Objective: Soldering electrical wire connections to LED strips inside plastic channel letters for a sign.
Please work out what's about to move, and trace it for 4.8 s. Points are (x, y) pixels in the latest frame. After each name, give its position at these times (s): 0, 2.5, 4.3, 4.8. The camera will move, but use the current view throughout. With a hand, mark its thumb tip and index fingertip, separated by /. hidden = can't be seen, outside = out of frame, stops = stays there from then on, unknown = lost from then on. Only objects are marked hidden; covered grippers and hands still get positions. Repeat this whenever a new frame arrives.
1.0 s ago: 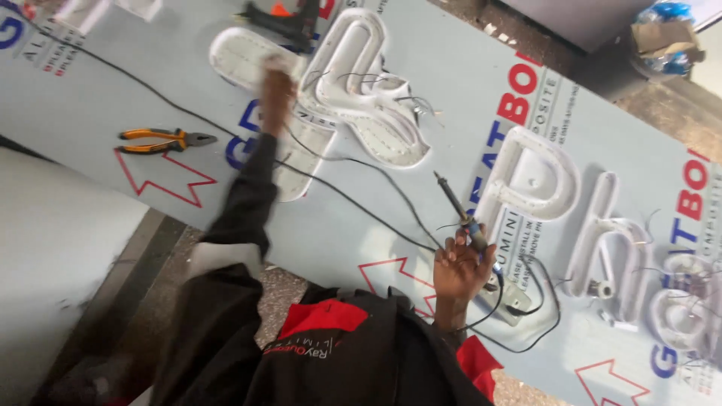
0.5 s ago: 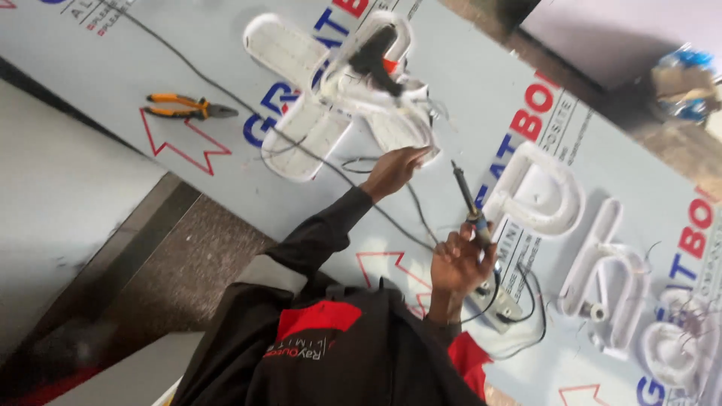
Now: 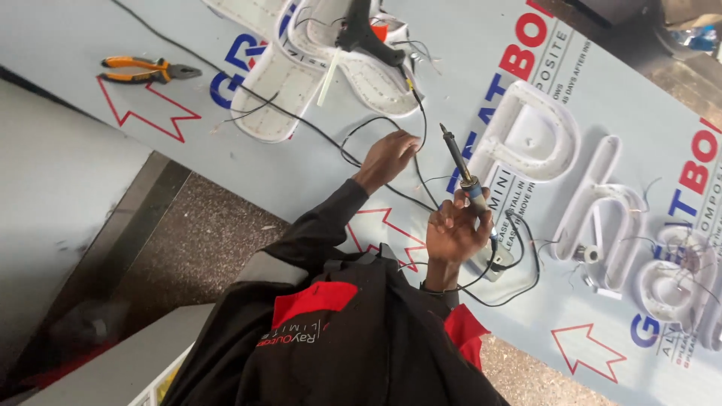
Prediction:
blue-handled soldering iron: (468, 180) (515, 300) outside outside
grey power socket box: (492, 257) (492, 257) (699, 375) (690, 368)
long black power cable: (300, 120) (261, 124) (422, 205) (441, 238)
left hand: (417, 145)/(421, 139) (172, 16)/(191, 23) (394, 120)/(399, 113) (407, 179)/(403, 173)
right hand: (491, 213)/(489, 191) (474, 273)/(503, 294) (682, 360)/outside (636, 267)/(665, 259)

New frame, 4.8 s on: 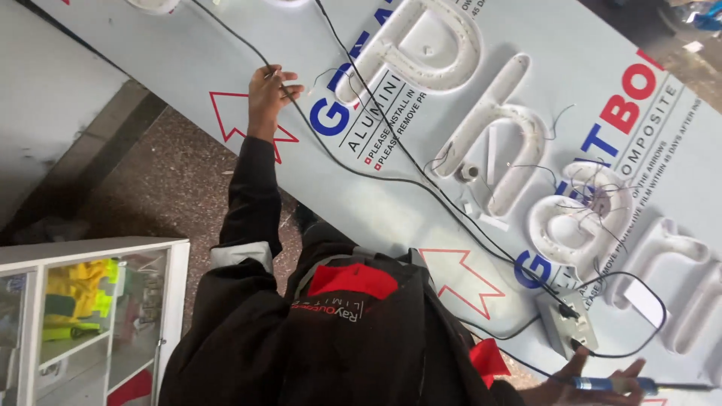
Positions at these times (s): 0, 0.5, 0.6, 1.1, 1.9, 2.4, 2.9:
blue-handled soldering iron: (632, 386) (494, 184) (448, 176) (351, 189) (401, 230) (451, 273) (598, 402)
long black power cable: (329, 153) (337, 181) (339, 183) (303, 138) (340, 171) (352, 183) (340, 175)
left hand: (279, 72)/(280, 69) (305, 105)/(311, 105) (308, 113)/(317, 112) (324, 152)/(331, 151) (376, 206)/(382, 206) (374, 202)/(384, 202) (391, 200)/(355, 183)
right hand: (502, 187)/(533, 181) (488, 199)/(496, 193) (440, 188)/(449, 187) (331, 197)/(342, 191) (383, 235)/(390, 240) (429, 272)/(436, 282) (574, 385)/(580, 397)

